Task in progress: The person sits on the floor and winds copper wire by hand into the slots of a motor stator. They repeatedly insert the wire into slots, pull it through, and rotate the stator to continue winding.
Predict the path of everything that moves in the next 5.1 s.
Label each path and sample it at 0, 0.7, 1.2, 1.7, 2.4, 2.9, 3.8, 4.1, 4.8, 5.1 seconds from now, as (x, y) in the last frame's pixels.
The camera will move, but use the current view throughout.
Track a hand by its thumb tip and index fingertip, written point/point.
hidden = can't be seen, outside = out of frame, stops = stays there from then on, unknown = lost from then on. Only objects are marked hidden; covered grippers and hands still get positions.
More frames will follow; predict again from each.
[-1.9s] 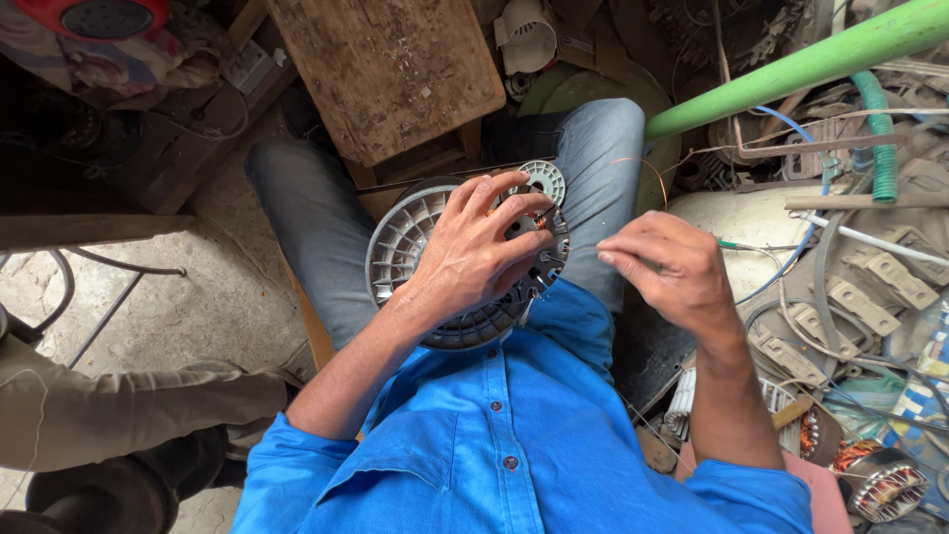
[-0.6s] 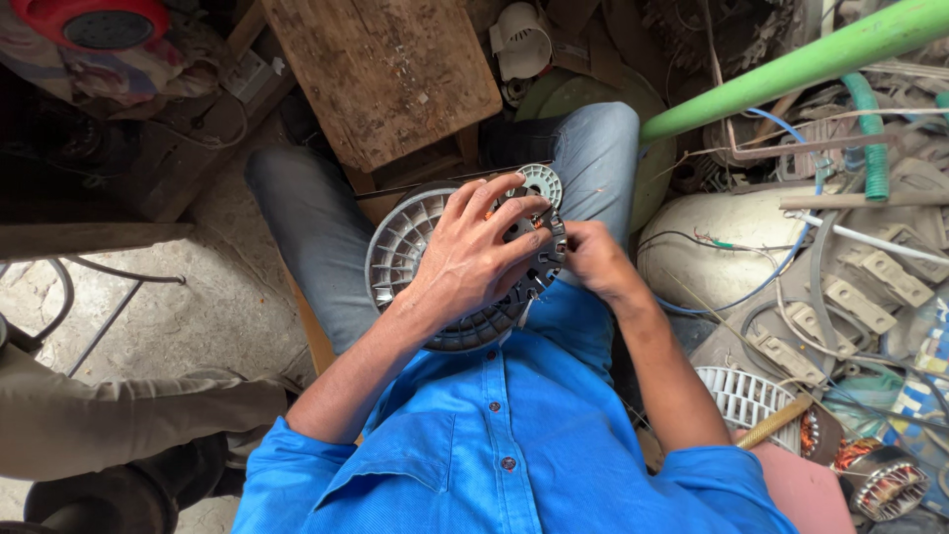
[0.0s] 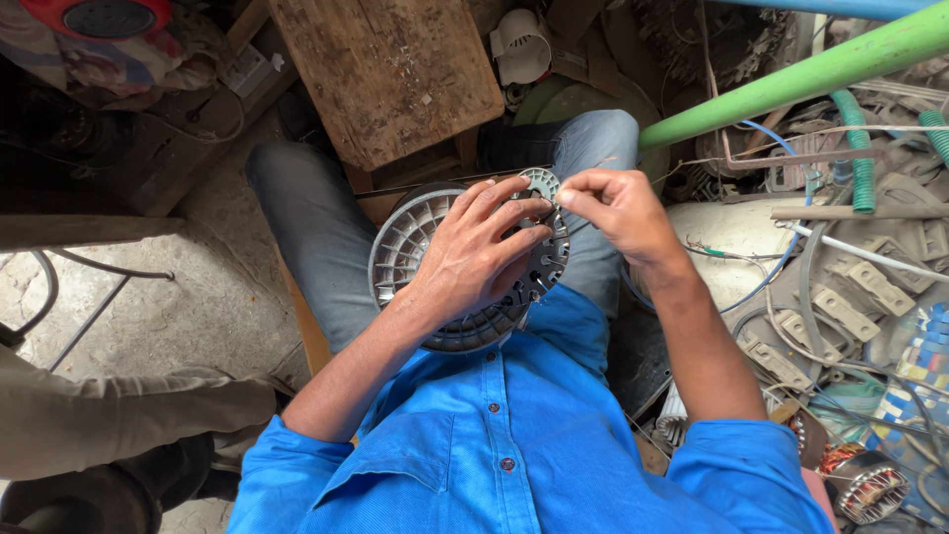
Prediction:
thin copper wire: (560, 200) (549, 239) (570, 240) (567, 234) (547, 199) (562, 214) (580, 243) (573, 232) (543, 194) (550, 202)
right hand: (561, 196)/(555, 196) (549, 250)/(551, 242) (575, 246)/(577, 239) (557, 240)/(540, 234) (550, 202)/(544, 201) (567, 220)/(564, 218) (584, 247)/(584, 243) (577, 238)/(578, 235) (534, 219)/(523, 209) (556, 208)/(550, 201)

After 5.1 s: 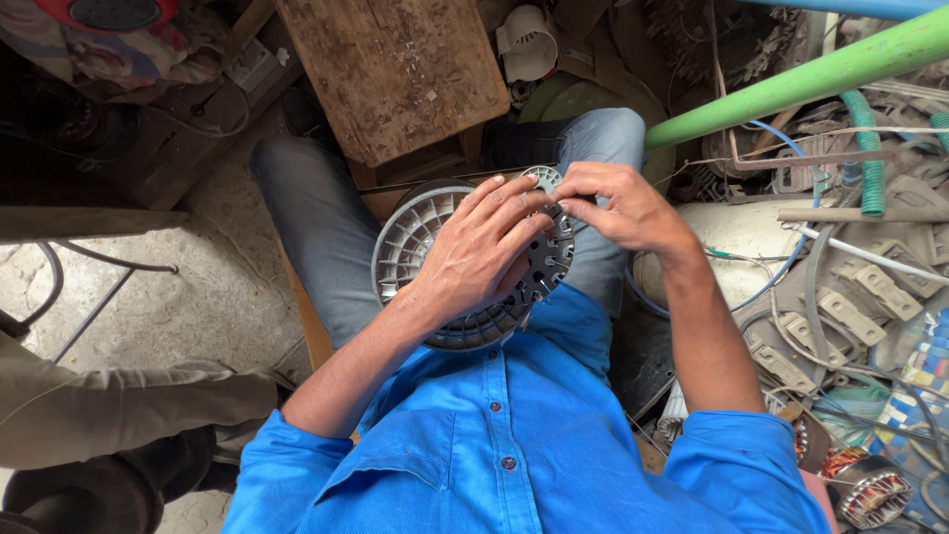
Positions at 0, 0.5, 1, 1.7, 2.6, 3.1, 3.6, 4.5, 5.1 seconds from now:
thin copper wire: (555, 200) (568, 211) (564, 239) (565, 162) (611, 179) (625, 234) (600, 263) (697, 147) (724, 170)
left hand: (519, 257)/(549, 220) (522, 257)/(544, 218) (520, 262)/(554, 230) (525, 269)/(553, 240) stops
right hand: (561, 207)/(554, 199) (575, 214)/(569, 214) (568, 247)/(570, 232) (563, 145)/(560, 138) (513, 206)/(511, 138) (515, 213)/(510, 182) (613, 189)/(605, 181) (764, 162)/(763, 146) (561, 275)/(567, 236)

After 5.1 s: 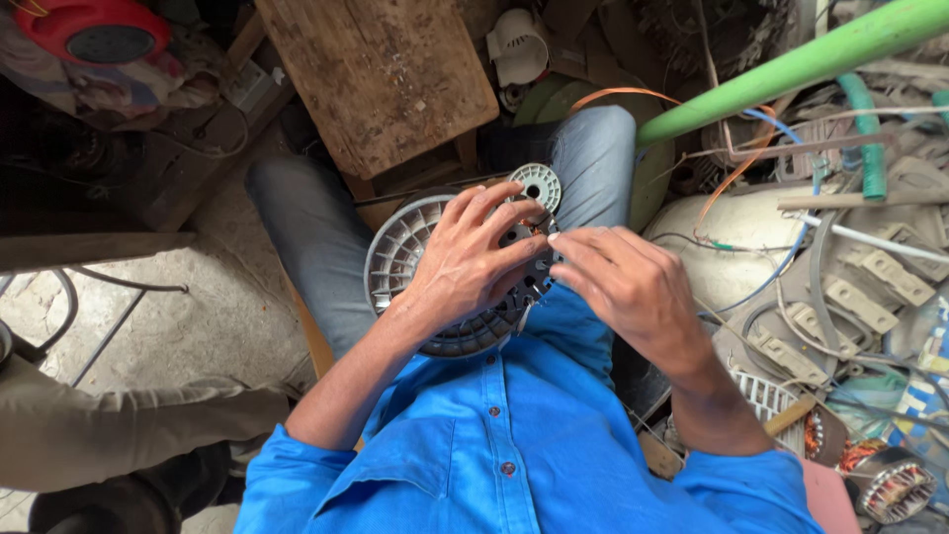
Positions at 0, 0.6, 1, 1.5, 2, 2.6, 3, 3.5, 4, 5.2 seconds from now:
thin copper wire: (712, 163) (564, 248) (566, 239) (557, 219) (563, 198) (551, 235) (556, 270) (558, 265) (561, 267) (572, 243)
left hand: (525, 269)/(547, 240) (522, 272)/(546, 244) (524, 273)/(547, 248) (523, 275)/(547, 250) (517, 257)/(537, 224) (520, 257)/(545, 227) (525, 263)/(547, 235) (520, 255)/(544, 227) (530, 252)/(548, 221) (521, 273)/(547, 250)
right hand: (556, 277)/(559, 237) (568, 249)/(571, 237) (569, 242)/(569, 237) (528, 243)/(518, 225) (564, 203)/(559, 199) (552, 246)/(551, 244) (559, 281)/(558, 274) (566, 276)/(562, 271) (574, 275)/(568, 272) (579, 250)/(579, 250)

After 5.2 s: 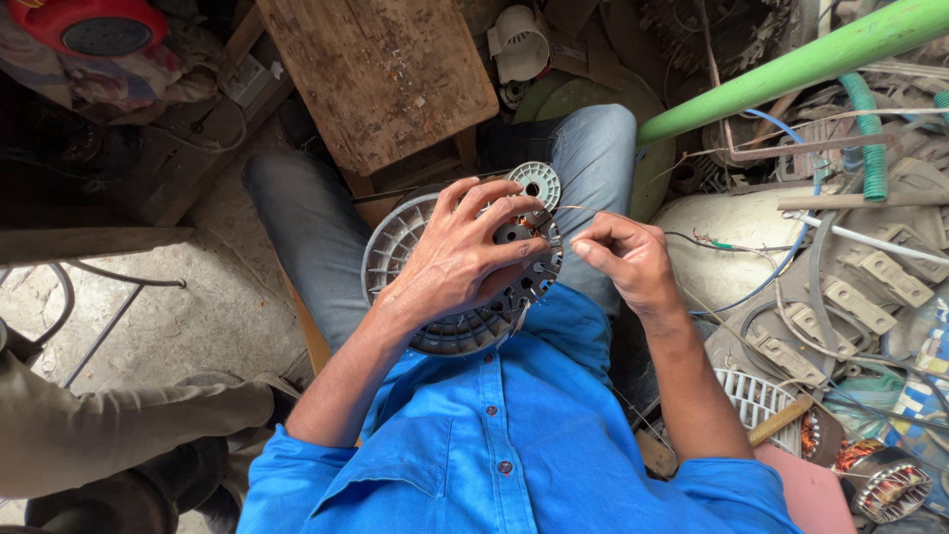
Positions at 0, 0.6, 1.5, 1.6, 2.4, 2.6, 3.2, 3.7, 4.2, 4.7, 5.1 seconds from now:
thin copper wire: (571, 242) (561, 219) (571, 211) (572, 217) (562, 264) (568, 254) (566, 233) (565, 273) (562, 276) (542, 240) (552, 239)
right hand: (579, 249)/(578, 249) (543, 243)/(531, 228) (565, 220)/(563, 219) (565, 228)/(565, 222) (569, 275)/(570, 262) (574, 259)/(577, 251) (561, 244)/(555, 236) (562, 281)/(563, 280) (565, 278)/(566, 278) (547, 244)/(552, 236) (559, 243)/(564, 234)

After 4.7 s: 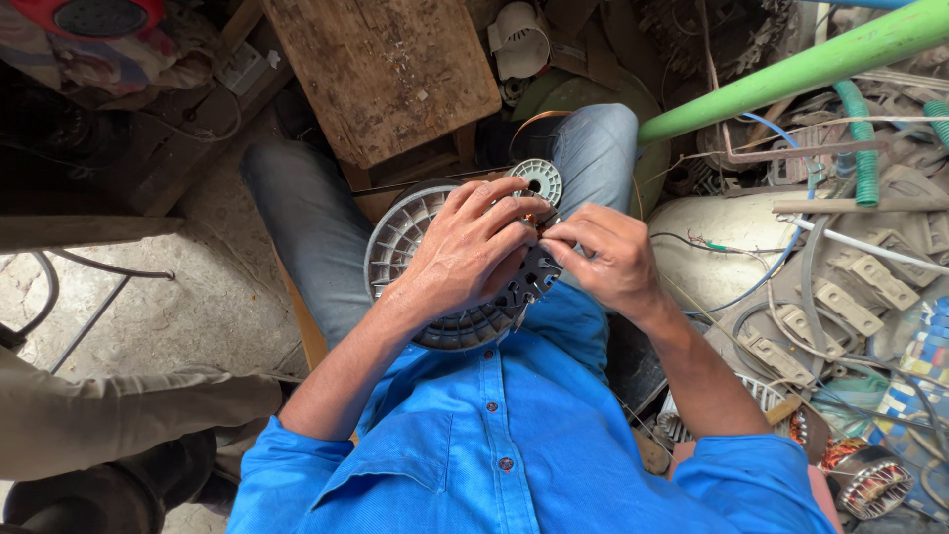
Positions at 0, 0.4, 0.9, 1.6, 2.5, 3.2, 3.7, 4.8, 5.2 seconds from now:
thin copper wire: (543, 237) (553, 236) (569, 243) (560, 229) (565, 276) (543, 265) (550, 238) (565, 244) (564, 277)
left hand: (521, 253)/(532, 236) (519, 269)/(553, 248) (523, 272)/(548, 247) (522, 274)/(546, 249) (517, 276)/(544, 252) (522, 275)/(537, 254) (516, 277)/(548, 255) stops
right hand: (548, 241)/(553, 234) (559, 241)/(565, 232) (576, 247)/(576, 239) (527, 243)/(526, 228) (573, 279)/(573, 273) (549, 269)/(550, 262) (554, 241)/(559, 234) (560, 261)/(561, 256) (571, 283)/(571, 277)

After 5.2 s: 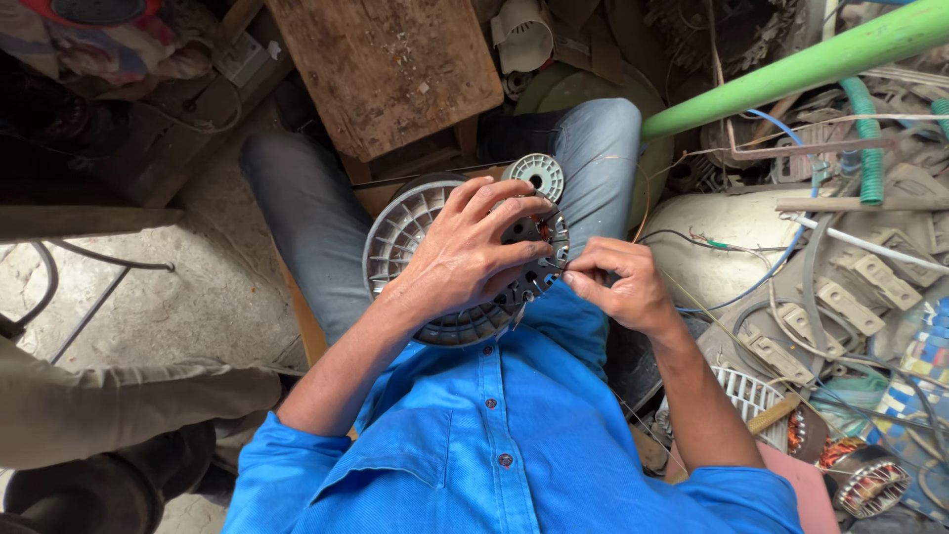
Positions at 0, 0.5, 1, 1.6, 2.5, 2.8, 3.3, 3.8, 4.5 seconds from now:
thin copper wire: (565, 273) (548, 256) (554, 232) (572, 234) (563, 264) (567, 266) (572, 262) (548, 250) (578, 232)
left hand: (523, 271)/(550, 251) (516, 266)/(550, 238) (520, 270)/(553, 250) (519, 269)/(550, 250) (520, 268)/(548, 244) (519, 267)/(549, 245) (523, 267)/(549, 247) (521, 260)/(548, 230) (519, 272)/(550, 250)
right hand: (571, 279)/(572, 273) (553, 260)/(554, 252) (555, 235)/(562, 228) (574, 237)/(578, 232) (565, 267)/(568, 264) (575, 268)/(575, 264) (576, 266)/(578, 264) (550, 253)/(555, 248) (579, 233)/(585, 228)

